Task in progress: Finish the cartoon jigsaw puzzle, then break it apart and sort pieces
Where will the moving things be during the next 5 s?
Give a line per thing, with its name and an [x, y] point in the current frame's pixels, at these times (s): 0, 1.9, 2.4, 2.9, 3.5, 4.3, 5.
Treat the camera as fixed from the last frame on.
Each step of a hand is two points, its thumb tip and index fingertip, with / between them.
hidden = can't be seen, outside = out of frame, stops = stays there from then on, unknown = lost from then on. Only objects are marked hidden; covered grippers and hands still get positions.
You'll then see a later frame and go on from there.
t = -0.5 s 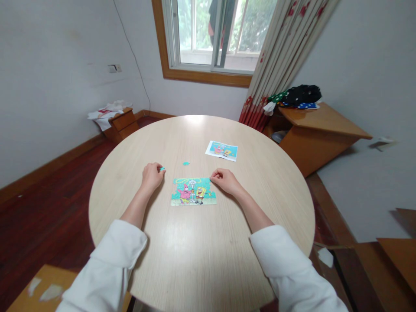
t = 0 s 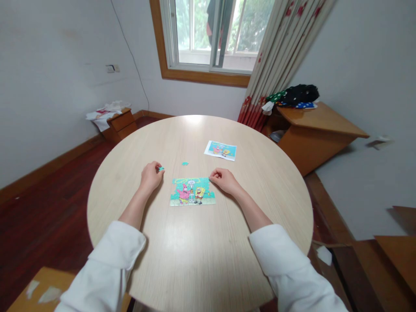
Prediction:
turquoise jigsaw piece: [161, 169] [158, 171] [158, 171] [159, 172] [161, 173] [190, 127] [197, 119]
turquoise jigsaw piece: [185, 164] [185, 164] [185, 164] [184, 164] [189, 162] [207, 128] [206, 121]
left hand: [163, 170]/[161, 169] [146, 160]/[142, 165] [158, 170]/[156, 169] [159, 171]/[158, 172] [163, 174]/[160, 173] [193, 124]/[194, 129] [202, 117]/[202, 130]
right hand: [210, 179]/[211, 180] [191, 164]/[188, 162] [185, 165]/[185, 164] [185, 166]/[183, 165] [189, 163]/[189, 166] [207, 127]/[208, 126] [208, 120]/[210, 123]

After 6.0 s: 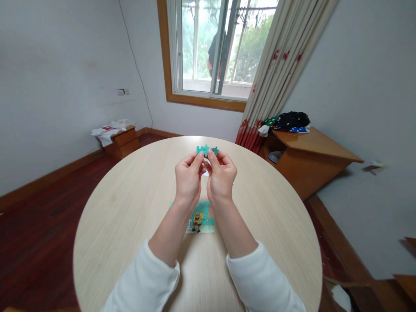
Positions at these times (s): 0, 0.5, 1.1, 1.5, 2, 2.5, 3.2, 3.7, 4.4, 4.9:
turquoise jigsaw piece: [200, 150] [194, 151] [191, 154] [190, 157] [191, 157] [189, 158] [187, 158] stops
turquoise jigsaw piece: [207, 150] [201, 151] [196, 153] [199, 159] [197, 160] stops
turquoise jigsaw piece: [215, 151] [212, 151] [206, 156] hidden hidden hidden hidden [202, 161] stops
left hand: [207, 150]/[206, 158] [203, 150]/[198, 161] [197, 154]/[191, 162] [193, 158]/[191, 153] [194, 160]/[195, 155] [192, 160]/[195, 155] [191, 160]/[192, 158] [190, 159]/[189, 159] [192, 162]/[190, 160] [177, 156]/[189, 150]
right hand: [209, 150]/[209, 151] [205, 150]/[204, 152] [204, 153]/[198, 156] [200, 158]/[199, 163] [199, 160]/[201, 168] [190, 173]/[188, 172] [195, 166]/[194, 169] [202, 159]/[205, 164] [200, 161]/[206, 161] [203, 160]/[205, 157]

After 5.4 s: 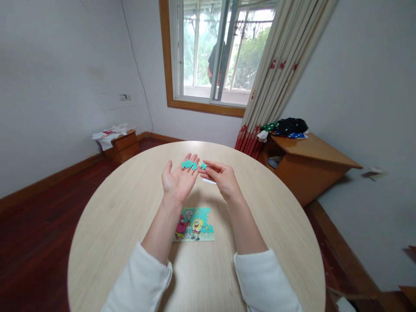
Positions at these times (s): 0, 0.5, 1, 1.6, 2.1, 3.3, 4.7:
turquoise jigsaw piece: [194, 166] [194, 168] [197, 167] [202, 167] stops
turquoise jigsaw piece: [203, 166] [203, 169] [207, 167] [214, 166] [215, 165] [213, 165] [208, 166]
left hand: [172, 159]/[188, 152] [173, 160]/[190, 155] [178, 158]/[194, 153] [183, 155]/[200, 155] [184, 157]/[199, 155] [184, 156]/[199, 152] [183, 153]/[198, 148]
right hand: [202, 168]/[202, 163] [203, 172]/[199, 165] [205, 169]/[203, 163] [215, 162]/[209, 161] [215, 162]/[211, 162] [213, 162]/[213, 160] [208, 165]/[204, 159]

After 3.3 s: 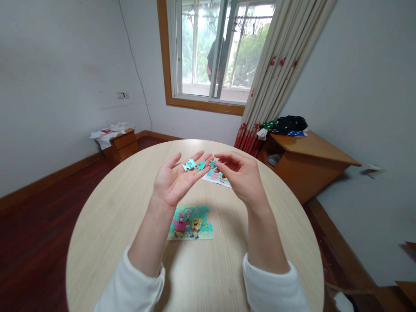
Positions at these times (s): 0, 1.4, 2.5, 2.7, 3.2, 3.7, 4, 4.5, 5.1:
turquoise jigsaw piece: [189, 165] [188, 164] [170, 160] [159, 167] [160, 171] [168, 205] [169, 208] stops
turquoise jigsaw piece: [201, 166] [200, 164] [178, 161] [167, 162] [166, 169] [177, 207] stops
turquoise jigsaw piece: [213, 164] [207, 165] [206, 168] [205, 171] [210, 173] [207, 218] stops
left hand: [183, 155]/[198, 151] [181, 152]/[197, 147] [176, 165]/[175, 146] [165, 163]/[162, 147] [165, 167]/[161, 158] [168, 195]/[179, 194] [169, 201]/[179, 199] stops
right hand: [213, 161]/[212, 158] [207, 164]/[203, 158] [207, 168]/[204, 166] [207, 171]/[202, 169] [211, 176]/[206, 174] [214, 220]/[209, 222] [211, 223]/[206, 226] stops

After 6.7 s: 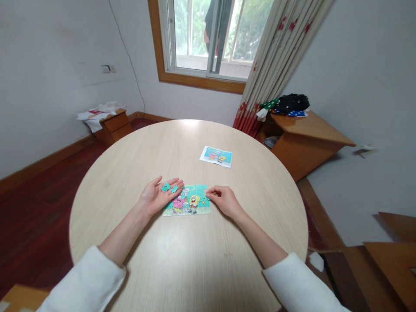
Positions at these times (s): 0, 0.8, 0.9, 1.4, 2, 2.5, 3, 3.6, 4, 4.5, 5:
turquoise jigsaw piece: [166, 187] [166, 188] [166, 188] [167, 188] [167, 188] [171, 189] [174, 191] stops
turquoise jigsaw piece: [174, 189] [175, 189] [175, 189] [176, 191] [176, 191] [180, 192] [183, 195] [184, 202] [182, 199] [181, 196] [180, 196]
turquoise jigsaw piece: [206, 194] [206, 194] [206, 194] [206, 193] [215, 192] [216, 192] [217, 192] [216, 192] [215, 192] hidden hidden
left hand: [164, 178]/[176, 179] [165, 178]/[176, 179] [165, 179]/[177, 180] [166, 180]/[178, 182] [165, 180]/[178, 182] [167, 177]/[182, 182] [169, 177]/[186, 184] [182, 183]/[195, 189] [184, 184]/[195, 190] [173, 183]/[184, 184] [174, 185]/[184, 184]
right hand: [206, 195]/[205, 196] [206, 194]/[205, 196] [206, 194]/[205, 196] [206, 195]/[205, 197] [215, 190]/[214, 192] [217, 190]/[216, 192] [217, 191]/[216, 193] [189, 201]/[184, 196] [186, 204]/[181, 206] [211, 189]/[211, 189] [207, 193]/[206, 193]

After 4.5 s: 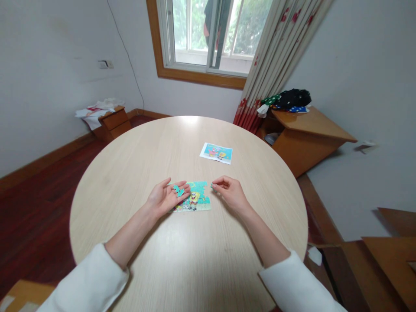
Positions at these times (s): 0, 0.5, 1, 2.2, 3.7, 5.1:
turquoise jigsaw piece: [213, 186] [208, 190] [206, 191] [206, 191] [206, 195] [206, 195]
right hand: [211, 185]/[211, 185] [207, 190]/[206, 189] [206, 191]/[205, 192] [207, 193]/[205, 194] [219, 185]/[215, 187] [213, 187]/[213, 188]

